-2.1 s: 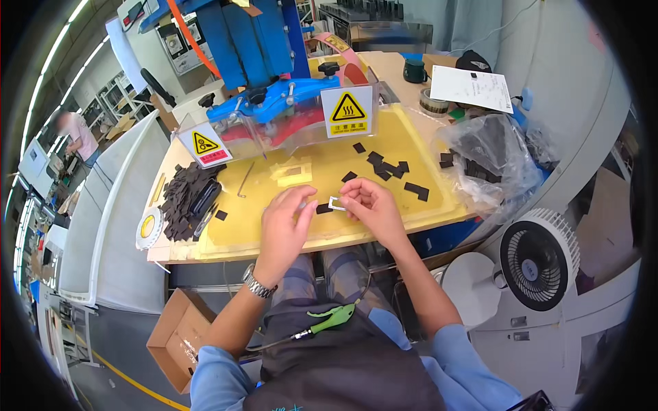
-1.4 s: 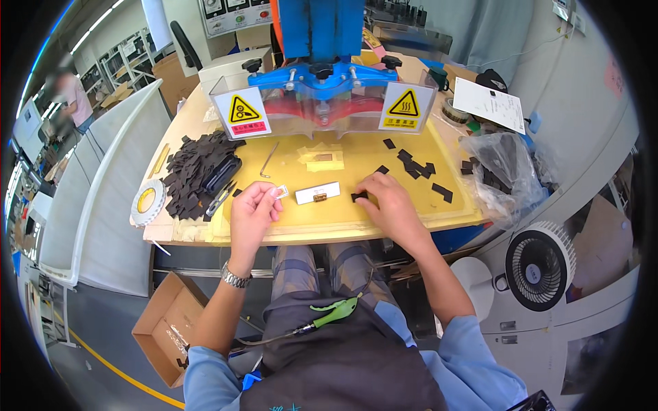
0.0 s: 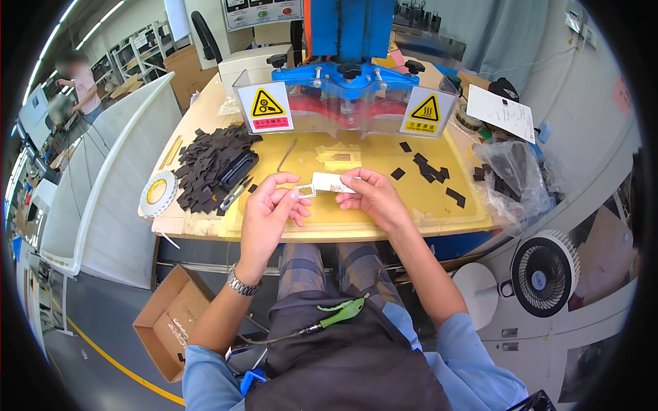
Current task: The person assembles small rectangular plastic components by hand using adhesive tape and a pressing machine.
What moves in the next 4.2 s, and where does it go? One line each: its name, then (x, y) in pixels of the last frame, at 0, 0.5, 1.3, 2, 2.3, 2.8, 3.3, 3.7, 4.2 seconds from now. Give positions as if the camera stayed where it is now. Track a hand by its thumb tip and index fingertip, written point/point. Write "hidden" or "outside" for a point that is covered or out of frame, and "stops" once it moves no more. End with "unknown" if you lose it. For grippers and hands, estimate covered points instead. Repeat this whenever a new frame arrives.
small white rectangular plastic frame: (305, 191) (316, 193) (333, 192) (331, 195) (330, 195) (328, 196) (323, 189) (309, 187) (297, 189)
left hand: (295, 190)/(301, 186) (306, 193)/(306, 191) (317, 204)/(324, 194) (314, 209)/(324, 197) (313, 209)/(321, 197) (315, 202)/(317, 187) (315, 196)/(312, 192) (301, 190)/(300, 188) (290, 191)/(290, 188)
right hand: (344, 177)/(341, 180) (338, 180)/(333, 182) (341, 181)/(326, 180) (338, 192)/(326, 181) (339, 193)/(326, 181) (338, 194)/(327, 181) (337, 189)/(326, 178) (337, 195)/(332, 178) (338, 198)/(331, 179)

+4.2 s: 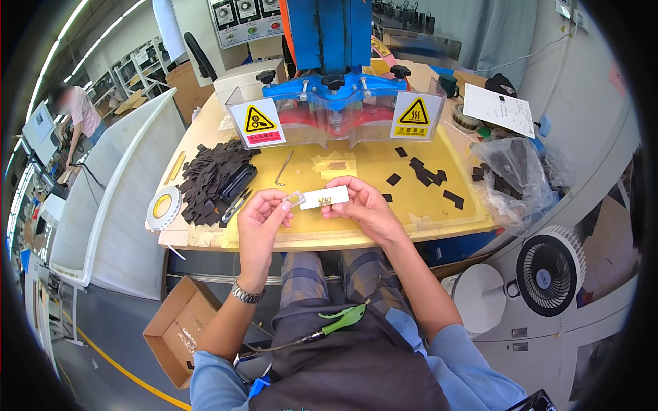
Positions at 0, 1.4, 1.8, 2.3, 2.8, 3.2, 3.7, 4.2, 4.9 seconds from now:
small white rectangular plastic frame: (294, 199) (299, 198) (303, 195) (308, 194) (315, 196) (308, 196) (312, 200) (320, 204) (324, 198)
silver metal plate with brass die: (324, 197) (336, 189) (341, 191) (334, 192) (327, 197) (327, 196) (330, 200) stops
left hand: (287, 202)/(288, 199) (294, 201)/(297, 196) (300, 197)/(303, 194) (300, 195)/(307, 197) (305, 196)/(312, 195) (305, 196)/(308, 197) (307, 201)/(312, 198) (307, 202)/(311, 195) (312, 196)/(312, 192)
right hand: (335, 206)/(327, 188) (346, 184)/(339, 177) (348, 182)/(334, 180) (340, 195)/(328, 176) (337, 196)/(325, 183) (335, 197)/(323, 188) (335, 196)/(322, 195) stops

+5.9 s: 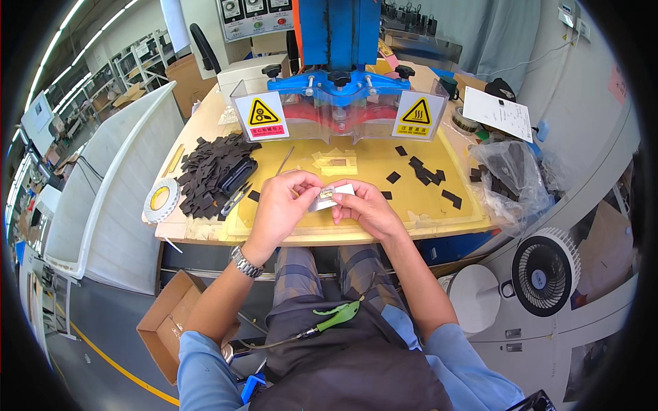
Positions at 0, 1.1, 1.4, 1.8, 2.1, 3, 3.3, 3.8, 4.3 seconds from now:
small white rectangular plastic frame: (326, 193) (325, 188) (315, 179) (321, 182) (326, 184) (327, 190) stops
left hand: (316, 193)/(318, 187) (313, 183)/(314, 178) (311, 179)/(313, 183) (316, 184)/(320, 191) (320, 184)/(325, 193) stops
right hand: (335, 194)/(325, 193) (339, 185)/(325, 189) (339, 187)/(325, 184) (338, 189)/(329, 182) (336, 191)/(330, 179) (330, 197)/(327, 188) stops

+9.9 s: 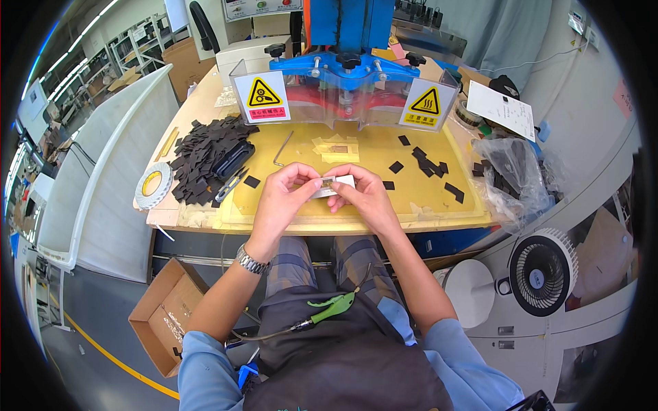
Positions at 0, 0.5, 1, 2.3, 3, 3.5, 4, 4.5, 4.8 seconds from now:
small white rectangular plastic frame: (327, 183) (324, 184) (332, 194) (331, 197) (326, 196) (339, 195) (337, 196) (332, 195) (330, 196)
silver metal plate with brass die: (331, 186) (328, 187) (333, 197) (328, 198) (322, 198) (336, 198) (333, 197) (328, 197) (326, 197)
left hand: (320, 182)/(318, 179) (317, 181)/(317, 181) (323, 194)/(321, 190) (324, 200)/(319, 195) (318, 199)/(316, 196) (333, 199)/(330, 195) (327, 198)/(324, 193) (326, 202)/(321, 193) (324, 201)/(319, 194)
right hand: (333, 184)/(326, 177) (332, 181)/(326, 177) (344, 198)/(344, 184) (342, 201)/(349, 197) (336, 200)/(343, 191) (348, 196)/(353, 194) (344, 197)/(350, 192) stops

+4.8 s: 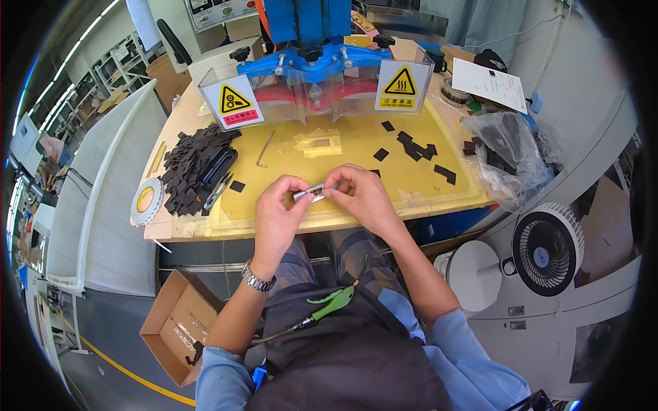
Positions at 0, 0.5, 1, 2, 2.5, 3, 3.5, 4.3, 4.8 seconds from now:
left hand: (310, 198)/(304, 191) (307, 198)/(298, 193) (307, 198)/(300, 195) (307, 196)/(300, 194) (305, 192)/(300, 189) (304, 190)/(301, 188) (272, 190)/(272, 189) (280, 191)/(278, 191) (279, 193)/(278, 192)

